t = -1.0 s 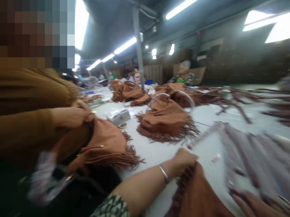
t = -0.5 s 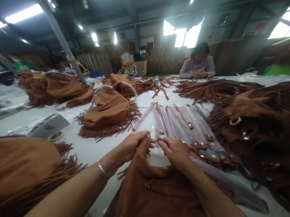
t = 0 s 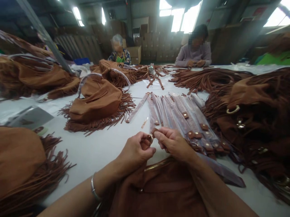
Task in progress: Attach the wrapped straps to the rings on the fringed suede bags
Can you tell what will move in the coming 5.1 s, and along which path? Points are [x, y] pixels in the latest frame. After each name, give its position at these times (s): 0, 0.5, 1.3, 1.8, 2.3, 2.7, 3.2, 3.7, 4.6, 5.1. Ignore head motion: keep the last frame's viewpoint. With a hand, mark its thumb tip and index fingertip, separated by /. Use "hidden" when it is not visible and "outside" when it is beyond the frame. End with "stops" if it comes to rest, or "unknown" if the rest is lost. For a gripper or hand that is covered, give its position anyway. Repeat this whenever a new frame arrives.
brown fringed suede bag: [156, 193] [147, 186] [144, 195] [149, 216] [145, 216] [146, 216] [150, 213] [150, 216] outside outside
plastic-wrapped brown strap: [208, 163] [189, 155] [184, 163] [191, 177] [201, 196] [176, 186] [186, 180] hidden hidden hidden
left hand: [155, 149]/[151, 142] [148, 148]/[147, 143] [147, 153]/[141, 144] [146, 160]/[142, 154] [147, 161]/[142, 155] [146, 160]/[145, 151] [145, 156]/[143, 151] [146, 162]/[145, 154] [146, 167]/[146, 160] [147, 165]/[146, 159]
right hand: [155, 131]/[157, 139] [150, 132]/[154, 138] [140, 139]/[147, 144] [143, 151]/[150, 151] [143, 148]/[148, 152] [144, 147]/[151, 151] [155, 156]/[159, 169] [144, 166]/[160, 174] [149, 170]/[162, 178] [150, 163]/[161, 174]

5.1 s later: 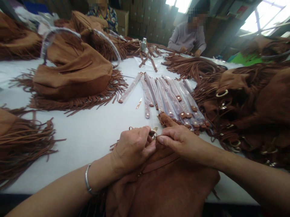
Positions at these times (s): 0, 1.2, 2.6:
brown fringed suede bag: [162, 182] [161, 164] [165, 177]
left hand: [153, 140]/[152, 135] [156, 142]/[151, 140] [156, 138]/[147, 139]
right hand: [158, 138]/[168, 146] [155, 134]/[164, 140] [153, 129]/[160, 135]

